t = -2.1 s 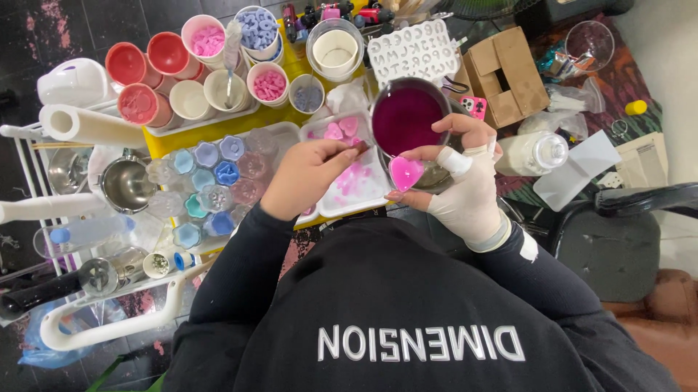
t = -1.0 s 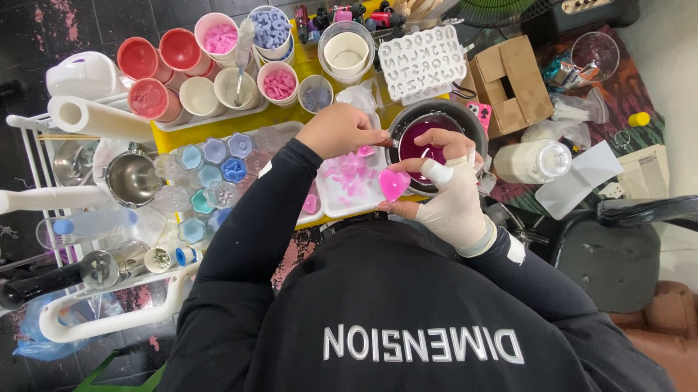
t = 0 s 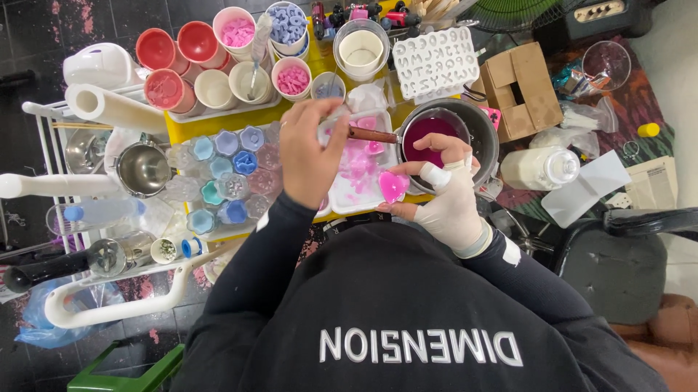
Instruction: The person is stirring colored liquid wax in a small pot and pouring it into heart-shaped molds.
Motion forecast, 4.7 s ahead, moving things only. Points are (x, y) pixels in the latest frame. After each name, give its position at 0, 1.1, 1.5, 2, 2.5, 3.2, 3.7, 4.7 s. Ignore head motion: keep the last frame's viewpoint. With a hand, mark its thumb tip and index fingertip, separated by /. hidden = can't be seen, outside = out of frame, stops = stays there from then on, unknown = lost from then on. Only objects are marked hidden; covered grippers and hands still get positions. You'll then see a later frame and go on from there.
pink heart-shaped mold: (394, 186) (374, 203) (371, 201) (366, 194) (370, 197) (362, 196) (358, 192) (326, 195)
left hand: (347, 119)/(338, 104) (358, 201)/(363, 201) (355, 199)/(361, 199) (351, 193)/(355, 196) (355, 195)/(360, 197) (346, 195)/(349, 198) (342, 192)/(347, 198) (310, 196)/(316, 196)
right hand: (383, 214)/(394, 175) (369, 230)/(373, 187) (366, 232)/(370, 186) (373, 234)/(382, 171) (378, 206)/(389, 168) (404, 181)/(407, 150) (396, 196)/(401, 160) (359, 209)/(366, 206)

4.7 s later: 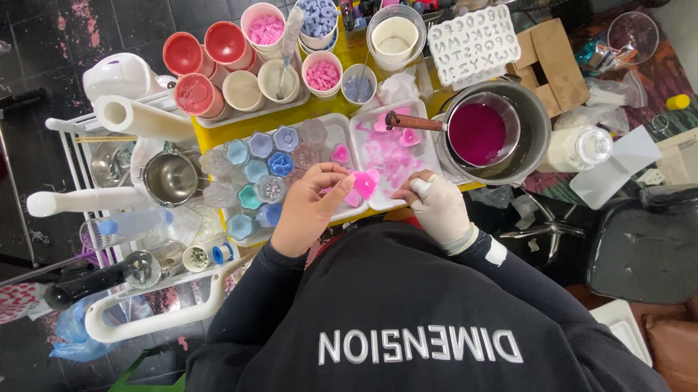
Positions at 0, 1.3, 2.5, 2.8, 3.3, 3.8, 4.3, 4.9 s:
pink heart-shaped mold: (365, 183) (381, 185) (346, 144) (337, 131) (338, 134) (338, 138) (336, 134) (335, 140)
left hand: (350, 185)/(355, 185) (366, 187)/(368, 189) (272, 201)/(281, 191) (266, 209)/(275, 199) (271, 205)/(281, 194) stops
right hand: (396, 196)/(402, 193) (374, 201)/(393, 147) (341, 156)/(342, 120) (338, 144)/(333, 108) (338, 146)/(332, 111) (338, 148)/(332, 110) (331, 141)/(330, 107) (331, 152)/(327, 114)

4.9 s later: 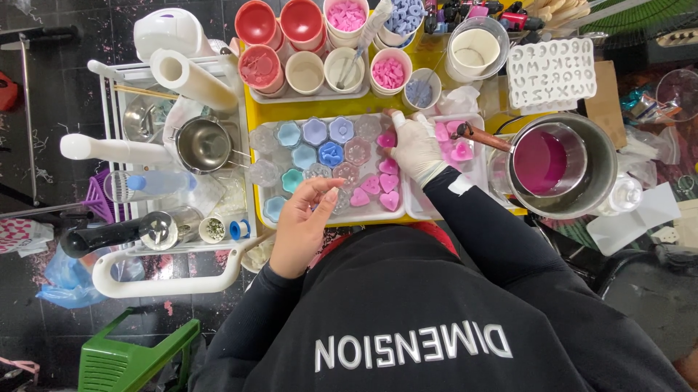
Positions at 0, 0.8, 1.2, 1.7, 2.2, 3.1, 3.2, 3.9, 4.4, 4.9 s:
left hand: (335, 196)/(342, 184) (385, 189)/(393, 180) (426, 181)/(431, 170) (414, 167)/(421, 157) (420, 165)/(425, 155) (441, 162)/(445, 153) (443, 162)/(447, 153) (451, 167)/(454, 159) (445, 167)/(449, 160) (445, 169)/(449, 161)
right hand: (383, 150)/(388, 112) (473, 198)/(457, 192) (550, 191)/(553, 187) (576, 164)/(582, 154) (581, 152)/(575, 140) (579, 148)/(579, 139) (570, 156)/(580, 146) (562, 158)/(575, 150) (578, 147)/(568, 124) (566, 158)/(576, 146)

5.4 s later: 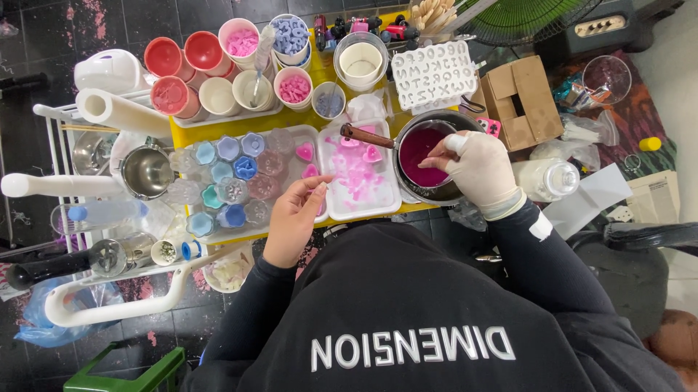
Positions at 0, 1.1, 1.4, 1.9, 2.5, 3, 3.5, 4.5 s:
left hand: (323, 189)/(331, 180) (321, 187)/(330, 177) (296, 177)/(305, 168) (298, 179)/(308, 171) (295, 180)/(304, 170) (300, 181)/(308, 171) (310, 181)/(318, 173) (423, 186)/(419, 154)
right hand: (427, 167)/(432, 158) (425, 169)/(442, 163) (441, 157)/(429, 149) (448, 151)/(429, 131) (446, 153)/(428, 140) (439, 153)/(424, 137) (433, 152)/(428, 137) (432, 166)/(443, 132)

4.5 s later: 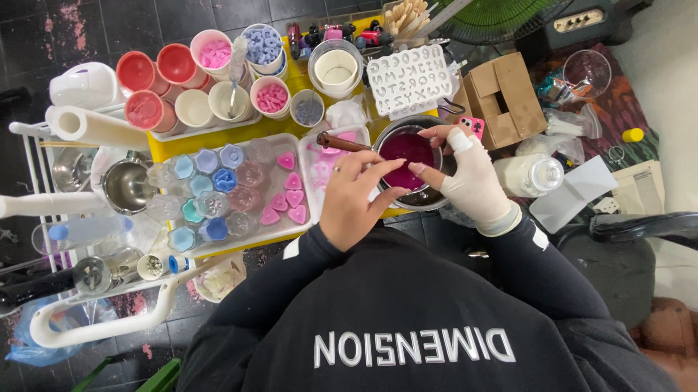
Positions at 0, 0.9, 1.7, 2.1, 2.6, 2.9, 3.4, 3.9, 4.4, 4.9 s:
left hand: (404, 192)/(399, 160) (413, 176)/(412, 170) (415, 168)/(402, 171) (394, 166)/(393, 158) (356, 182)/(353, 169) (322, 186)/(319, 182) (345, 171)/(348, 154) (342, 164)/(352, 154) (341, 160)/(349, 153) (343, 156)/(351, 150)
right hand: (413, 170)/(423, 136) (413, 179)/(428, 133) (409, 179)/(425, 142) (426, 178)/(436, 173) (417, 171)/(419, 158) (413, 173)/(420, 168) (412, 177)/(415, 169) (417, 174)/(419, 170) (417, 176)/(418, 171) (384, 234)/(369, 217)

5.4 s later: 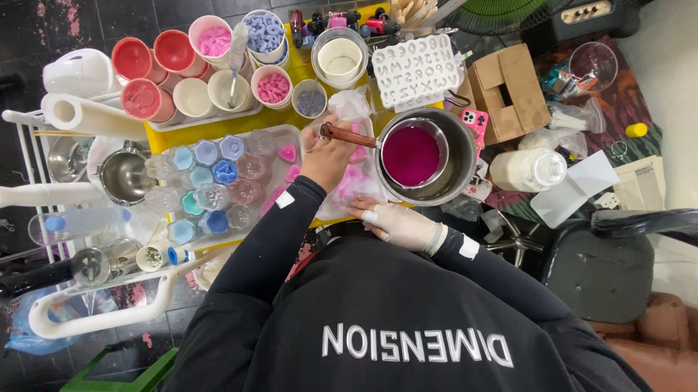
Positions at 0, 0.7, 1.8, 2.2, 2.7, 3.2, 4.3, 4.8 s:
pink heart-shaped mold: hidden (339, 196) (411, 165) (411, 162) (424, 207) (423, 200) (386, 157) (390, 161)
left hand: (347, 151)/(356, 140) (335, 212)/(341, 182) (413, 181)/(407, 162) (414, 177)/(406, 155) (427, 224)/(422, 192) (426, 218)/(417, 185) (366, 146)/(404, 151) (369, 148)/(410, 162)
right hand: (368, 228)/(347, 209) (365, 229)/(356, 221) (419, 168)/(428, 158) (442, 154)/(430, 152) (446, 161)/(440, 128) (442, 163)/(437, 130) (422, 176)/(430, 143) (428, 183)/(427, 167)

